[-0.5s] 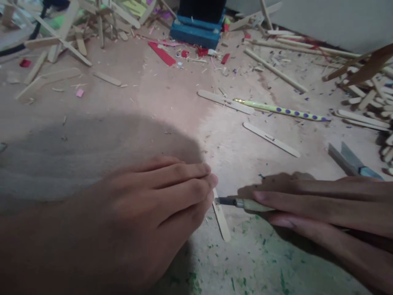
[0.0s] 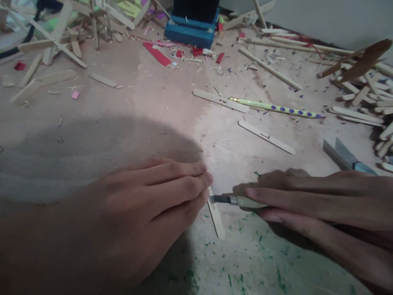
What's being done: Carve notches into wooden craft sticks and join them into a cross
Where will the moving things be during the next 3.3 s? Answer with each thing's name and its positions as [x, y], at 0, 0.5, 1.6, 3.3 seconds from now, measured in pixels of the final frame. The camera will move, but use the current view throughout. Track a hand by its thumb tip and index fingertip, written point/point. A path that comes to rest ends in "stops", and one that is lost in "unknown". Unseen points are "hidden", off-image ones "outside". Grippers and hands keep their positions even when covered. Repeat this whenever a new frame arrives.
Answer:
carving knife with pale handle: [246, 202] [247, 202] [250, 205] [241, 209]
left hand: [193, 212]/[214, 196] [199, 203]/[213, 195] [205, 194]/[196, 202] [183, 182]/[196, 203]
right hand: [271, 216]/[246, 201] [271, 216]/[244, 199] [279, 225]/[249, 196] [277, 215]/[242, 202]

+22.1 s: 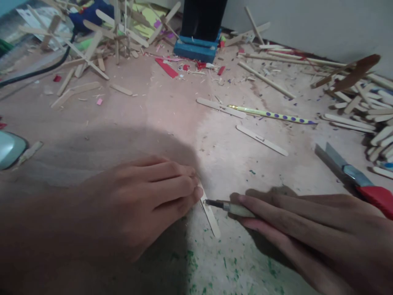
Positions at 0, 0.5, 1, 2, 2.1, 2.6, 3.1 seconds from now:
carving knife with pale handle: [238, 210] [237, 206] [231, 197] [235, 195] [234, 197] stops
right hand: [256, 221]/[238, 207] [250, 214]/[233, 198] [248, 197]/[230, 181] [244, 194]/[233, 184] [244, 195]/[234, 185] [243, 199]/[234, 185] [243, 201]/[235, 185]

